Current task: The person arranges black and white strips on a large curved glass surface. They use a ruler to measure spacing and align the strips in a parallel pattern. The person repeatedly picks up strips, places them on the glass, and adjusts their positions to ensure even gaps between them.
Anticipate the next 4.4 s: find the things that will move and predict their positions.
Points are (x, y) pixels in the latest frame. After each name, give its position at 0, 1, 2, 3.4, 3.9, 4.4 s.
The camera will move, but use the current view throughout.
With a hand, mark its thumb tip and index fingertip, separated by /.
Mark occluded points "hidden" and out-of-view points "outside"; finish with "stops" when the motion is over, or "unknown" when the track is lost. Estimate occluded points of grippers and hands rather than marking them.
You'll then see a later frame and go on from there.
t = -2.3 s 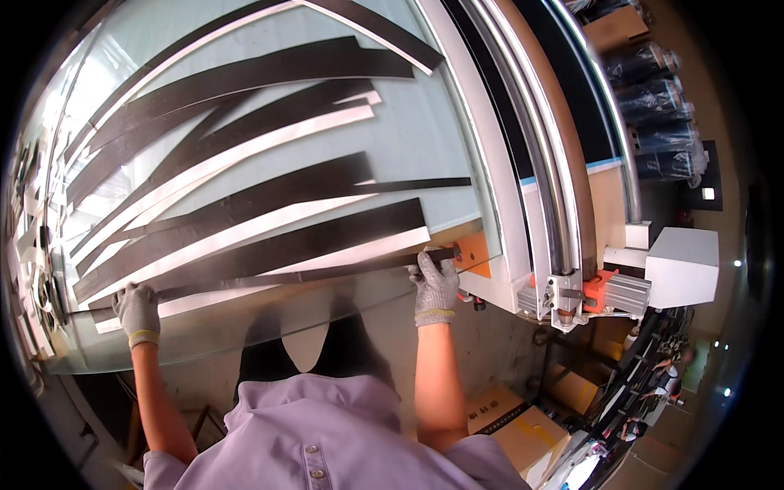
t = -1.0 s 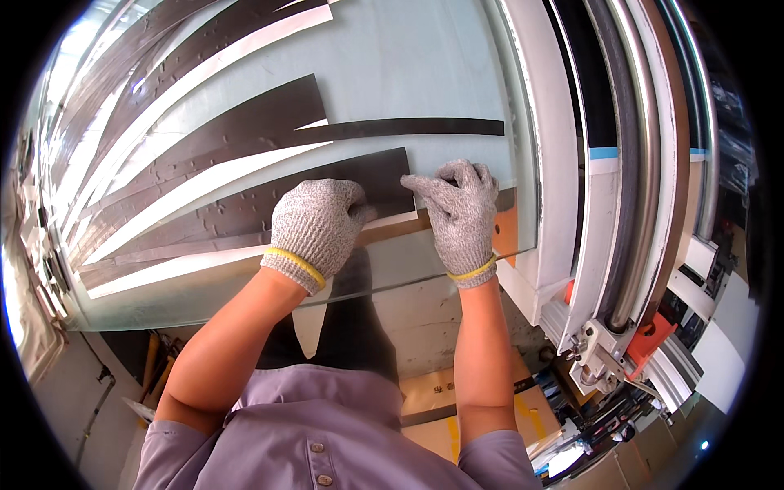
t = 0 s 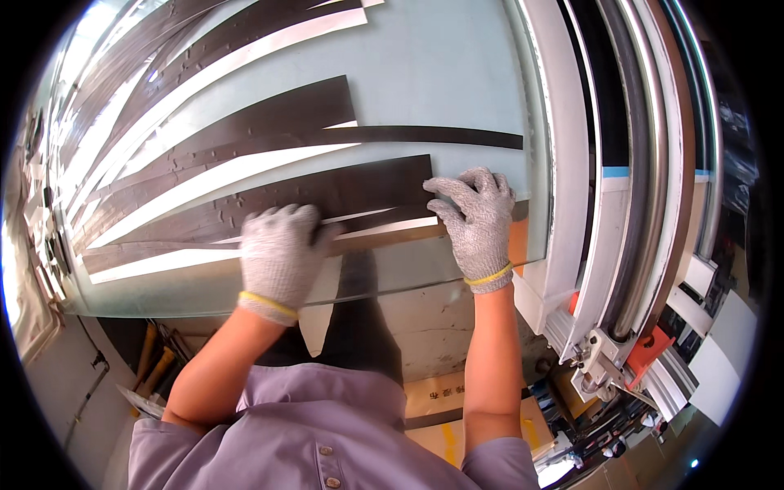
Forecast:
narrow black strip: (238, 244) (230, 246) (217, 254) (173, 262) (154, 266) (154, 264)
left hand: (332, 226)/(309, 233) (271, 233)/(254, 243) (256, 238)/(239, 246) (186, 254)/(178, 264) (142, 264)/(140, 271) (145, 260)/(143, 269)
right hand: (430, 205)/(430, 186) (393, 225)/(390, 185) (279, 240)/(289, 236) (192, 251)/(211, 248) stops

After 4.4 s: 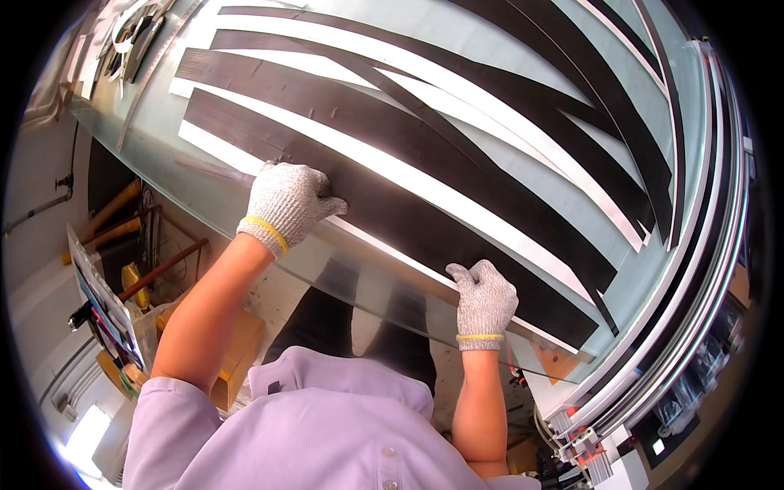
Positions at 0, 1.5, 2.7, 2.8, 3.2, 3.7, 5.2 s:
narrow black strip: (358, 222) (305, 199) (340, 248) hidden hidden hidden hidden
wide black strip with white edge: (374, 208) (377, 202) (375, 212) (385, 220) (392, 253) (404, 278) (293, 182)
left hand: (343, 204)/(316, 204) (213, 146)/(197, 135) (298, 197)/(281, 143) (380, 213)/(377, 156) (250, 130)/(231, 95) (186, 110)/(167, 87) (226, 173)/(204, 135)
right hand: (450, 266)/(470, 285) (378, 224)/(405, 244) (417, 237)/(424, 227) (403, 220)/(430, 195) (517, 276)/(564, 269) (577, 319)/(608, 320) (531, 209)/(558, 181)

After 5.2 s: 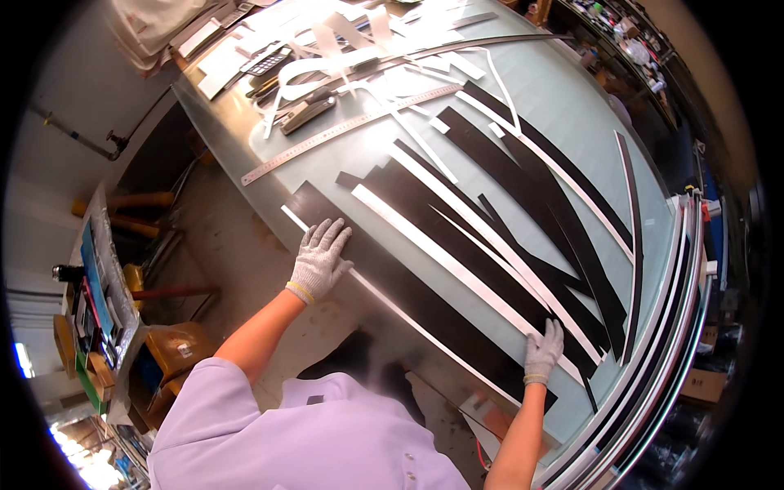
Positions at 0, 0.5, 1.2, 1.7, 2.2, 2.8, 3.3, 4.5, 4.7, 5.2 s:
wide black strip with white edge: (402, 292) (437, 282) stops
wide black strip with white edge: (453, 255) (466, 284) (470, 283) (450, 312) (419, 322) (406, 303) stops
narrow black strip: (496, 228) (496, 228) (496, 228) (496, 228) (496, 228) (487, 236) (478, 288) (513, 343) (502, 379) (539, 394)
white backing paper strip: (490, 235) (490, 235) (490, 235) (490, 235) (490, 235) (482, 243) (467, 283) (483, 328) (453, 342) (485, 339)
left hand: (350, 264)/(347, 229) (405, 254)/(413, 216) (413, 241)/(429, 234) (384, 253)/(403, 241) (386, 292)/(404, 256) (482, 260)/(489, 223) (508, 301)/(519, 300) (540, 415)/(540, 408) (541, 439)/(545, 428) (554, 428)/(561, 414)
right hand: (530, 337)/(549, 320) (513, 356)/(533, 326) (552, 351)/(555, 336) (530, 385)/(540, 372) (528, 379)/(545, 369) (552, 309)/(559, 291) (544, 369)/(555, 360) (542, 416)/(541, 410) (544, 389)/(545, 380) (558, 403)/(563, 373)

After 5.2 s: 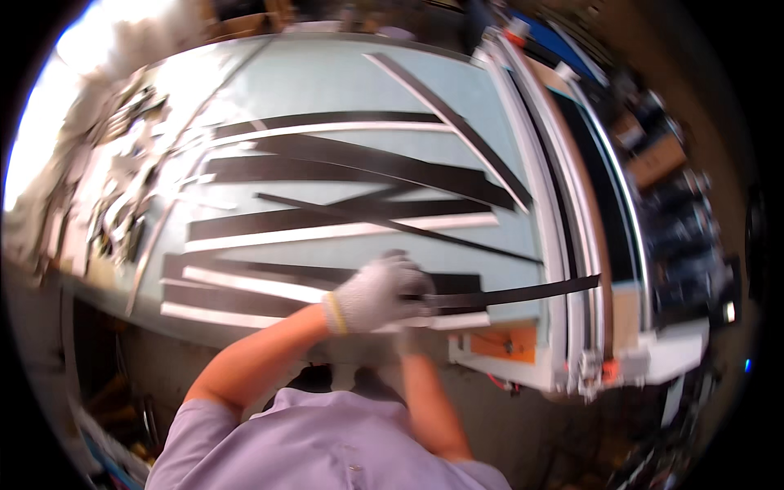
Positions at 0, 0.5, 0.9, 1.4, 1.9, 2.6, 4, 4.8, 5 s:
wide black strip with white edge: (302, 283) (302, 283) (302, 283) (302, 283) (278, 269) (235, 269) stops
narrow black strip: (410, 300) (500, 248) (442, 230) (461, 202) (432, 177) stops
white backing paper strip: (312, 294) (279, 146) (132, 185) stops
steel ruler: (165, 214) (165, 214) (165, 214) (155, 230) (147, 278) (182, 324) (185, 323) (147, 243) (147, 243)
left hand: (423, 319)/(419, 301) (203, 125)/(199, 119) (135, 240)/(133, 244) (142, 311)/(132, 310) (164, 354)/(143, 339) (201, 418)/(186, 404) (197, 411)/(183, 398) (161, 299)/(151, 287) (177, 292)/(168, 285)
right hand: (407, 295)/(402, 266) (594, 314)/(588, 304) (509, 302)/(500, 298) (504, 283)/(492, 284) (258, 309)/(251, 281) (195, 276)/(184, 259) (198, 278)/(186, 258) (197, 299)/(194, 269) (199, 298)/(196, 272)

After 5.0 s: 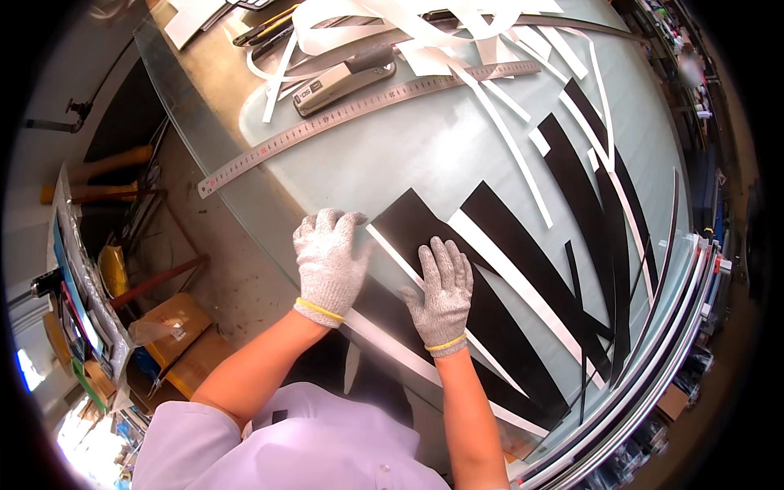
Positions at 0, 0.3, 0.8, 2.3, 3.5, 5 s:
wide black strip with white edge: (480, 306) (477, 306) (475, 309) (471, 306) (466, 294) (486, 308)
left hand: (370, 245)/(361, 222) (384, 243)/(368, 222) (378, 219)/(370, 205) (390, 245)/(375, 234) (417, 318)/(436, 268) (305, 223)/(352, 199)
right hand: (401, 285)/(426, 248) (399, 287)/(424, 248) (411, 278)/(424, 254) (423, 274)/(431, 263) (440, 290)/(453, 305) (462, 384)/(486, 373)

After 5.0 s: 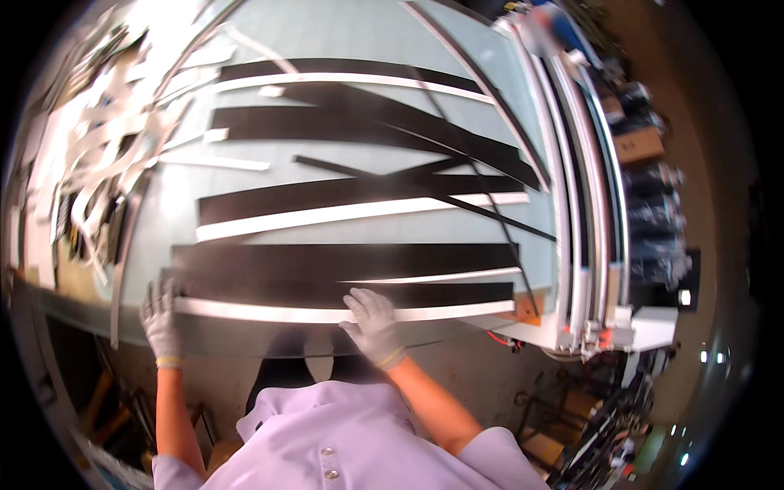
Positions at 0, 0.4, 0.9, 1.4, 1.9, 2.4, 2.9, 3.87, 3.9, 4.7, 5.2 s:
narrow black strip: (478, 178) (488, 203) (513, 230) (499, 283) (484, 277) (484, 277) (480, 283) (449, 311) (448, 311) (444, 307) (438, 309)
left hand: (165, 315)/(168, 280) (281, 303)/(291, 272) (485, 314)/(501, 294) (495, 317)/(486, 316) (491, 306)/(481, 306) (491, 306)/(481, 307) (460, 316)/(455, 306) (413, 315)/(401, 318) stops
right hand: (347, 321)/(355, 296) (519, 311)/(517, 316) (533, 314)/(531, 317) (514, 312)/(514, 311) (508, 299)/(505, 294) (507, 299)/(504, 294) (502, 302)/(505, 294) (504, 305)/(506, 295) (504, 305)/(506, 295) (504, 305)/(507, 295) (488, 309)/(493, 294)

